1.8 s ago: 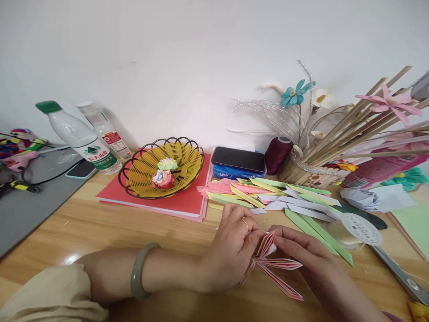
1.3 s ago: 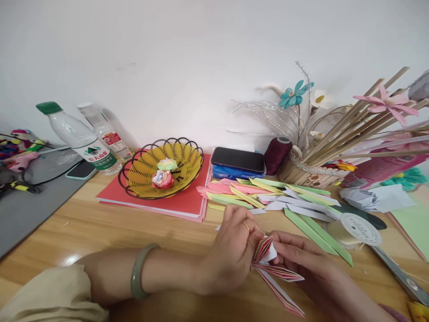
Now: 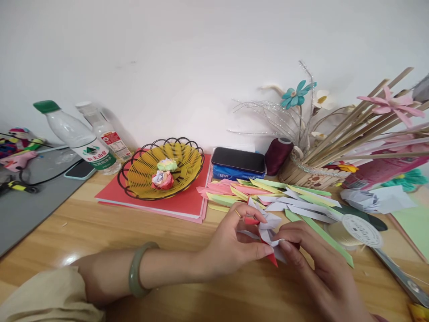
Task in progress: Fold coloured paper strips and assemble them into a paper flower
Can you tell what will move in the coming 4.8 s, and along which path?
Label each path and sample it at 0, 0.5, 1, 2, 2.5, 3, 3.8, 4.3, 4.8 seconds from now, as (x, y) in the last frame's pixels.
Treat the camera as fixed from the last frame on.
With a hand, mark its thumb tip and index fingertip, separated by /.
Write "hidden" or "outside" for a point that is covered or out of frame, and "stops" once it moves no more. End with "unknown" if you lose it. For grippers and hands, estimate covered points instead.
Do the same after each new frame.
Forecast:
left hand: (279, 254)/(262, 224) (282, 256)/(259, 226) (284, 259)/(260, 228) (282, 263)/(263, 229) (282, 265)/(263, 230) (280, 265)/(263, 231) (250, 244)/(257, 219) (258, 222)/(260, 215) (266, 235)/(269, 228)
right hand: (281, 243)/(276, 251) (273, 247)/(270, 253) (278, 238)/(276, 247) (283, 235)/(280, 240) (283, 233)/(282, 240) (285, 233)/(282, 241) (290, 264)/(285, 246) (285, 256)/(272, 242) (285, 243)/(283, 237)

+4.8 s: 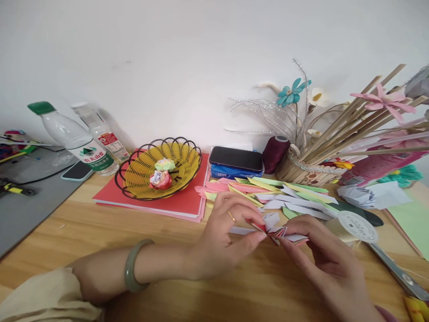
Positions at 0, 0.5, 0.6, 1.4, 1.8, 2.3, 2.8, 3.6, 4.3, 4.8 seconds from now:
red and white folded paper flower: (273, 231) (276, 236) (276, 236) (277, 240) (279, 241) (279, 241) (277, 241) (274, 244) (273, 248) (269, 251)
left hand: (263, 233)/(266, 226) (273, 237)/(281, 236) (273, 237)/(280, 237) (272, 241)/(276, 237) (273, 241)/(275, 240) (272, 239)/(275, 241) (267, 237)/(273, 241) (262, 238)/(266, 246) (264, 239)/(267, 248) (264, 239)/(266, 243)
right hand: (282, 240)/(280, 234) (280, 242)/(278, 235) (280, 241)/(278, 235) (280, 246)/(277, 240) (280, 245)/(278, 242) (282, 246)/(277, 241) (281, 245)/(276, 243) (282, 244)/(278, 253) (278, 248)/(276, 255) (279, 245)/(272, 257)

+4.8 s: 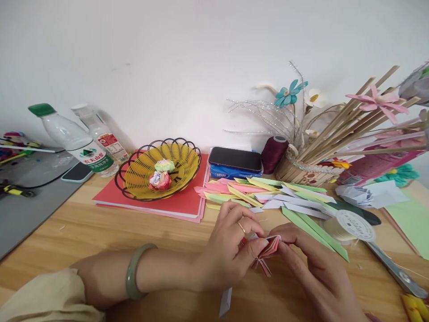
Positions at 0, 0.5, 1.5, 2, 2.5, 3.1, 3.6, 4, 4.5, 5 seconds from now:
red and white folded paper flower: (267, 250) (263, 247) (266, 258) (267, 258) (270, 262) (273, 256) (272, 225) (268, 222) (265, 227) (265, 230)
left hand: (263, 238)/(264, 243) (259, 231)/(263, 237) (264, 235)/(266, 243) (264, 233)/(265, 244) (266, 239)/(268, 248) (262, 233)/(263, 234) (267, 231)/(258, 202) (275, 251)/(263, 203) (272, 257)/(262, 217) (272, 257)/(260, 221)
right hand: (277, 244)/(270, 256) (273, 242)/(267, 249) (278, 239)/(273, 254) (276, 237)/(270, 253) (276, 237)/(278, 262) (282, 232)/(280, 249) (295, 241)/(287, 238) (279, 248)/(275, 246) (278, 241)/(273, 246) (278, 234)/(273, 243)

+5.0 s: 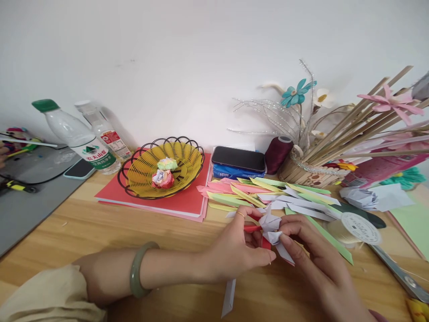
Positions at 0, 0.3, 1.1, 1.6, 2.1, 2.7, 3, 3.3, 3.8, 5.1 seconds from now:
red and white folded paper flower: (269, 231) (270, 233) (271, 233) (274, 235) (276, 237) (276, 237) (274, 233) (276, 243) (275, 229) (265, 216)
left hand: (277, 259)/(264, 221) (276, 261)/(266, 225) (280, 245)/(264, 226) (284, 250)/(264, 223) (284, 258)/(255, 234) (284, 259)/(256, 236) (282, 258)/(265, 225) (279, 258)/(269, 229) (279, 265)/(269, 215) (269, 236)/(271, 201)
right hand: (283, 236)/(278, 244) (284, 233)/(281, 243) (280, 228)/(277, 234) (287, 238)/(287, 242) (290, 239)/(288, 242) (290, 236)/(289, 242) (305, 240)/(299, 238) (290, 264)/(289, 257) (285, 249)/(287, 249) (276, 245)/(267, 236)

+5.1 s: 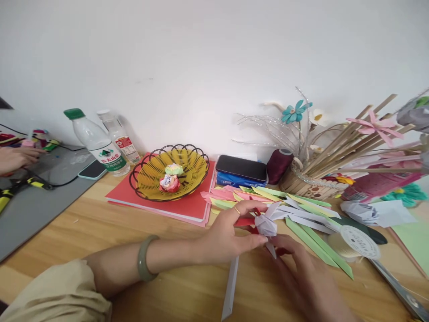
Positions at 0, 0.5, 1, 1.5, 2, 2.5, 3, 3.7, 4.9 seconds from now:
red and white folded paper flower: (264, 224) (266, 221) (262, 223) (270, 242) (270, 249) (276, 252) (270, 253) (267, 248) (269, 254)
left hand: (267, 242)/(270, 209) (259, 224)/(267, 211) (259, 216)/(251, 222) (263, 231)/(260, 228) (268, 236)/(271, 240) (269, 250)/(268, 247) (263, 247)/(272, 249) (266, 241)/(270, 249) (263, 241)/(265, 240)
right hand: (275, 253)/(266, 244) (271, 251)/(271, 240) (271, 267)/(269, 247) (278, 250)/(269, 237) (271, 252)/(264, 245) (269, 258)/(265, 248) (271, 253)/(263, 251) (274, 249)/(259, 237) (274, 245)/(271, 254)

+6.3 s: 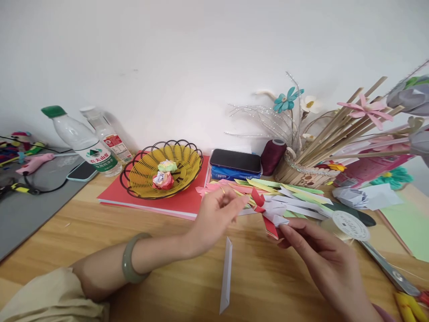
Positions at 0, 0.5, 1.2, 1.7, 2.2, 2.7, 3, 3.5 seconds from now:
red and white folded paper flower: (269, 217) (265, 218) (268, 220) (267, 218) (265, 220) (261, 219) (264, 222) (268, 229)
left hand: (252, 200)/(242, 212) (274, 239)/(256, 224) (273, 238)/(259, 229) (267, 231)/(262, 232) (265, 227)/(264, 232) (266, 226)/(268, 233) (270, 230)/(270, 239) (274, 239)/(270, 245)
right hand: (279, 228)/(273, 229) (277, 243)/(266, 236) (282, 235)/(281, 240) (273, 240)/(279, 240) (274, 239)/(271, 237) (275, 235)/(267, 232) (272, 236)/(271, 245) (280, 231)/(283, 245)

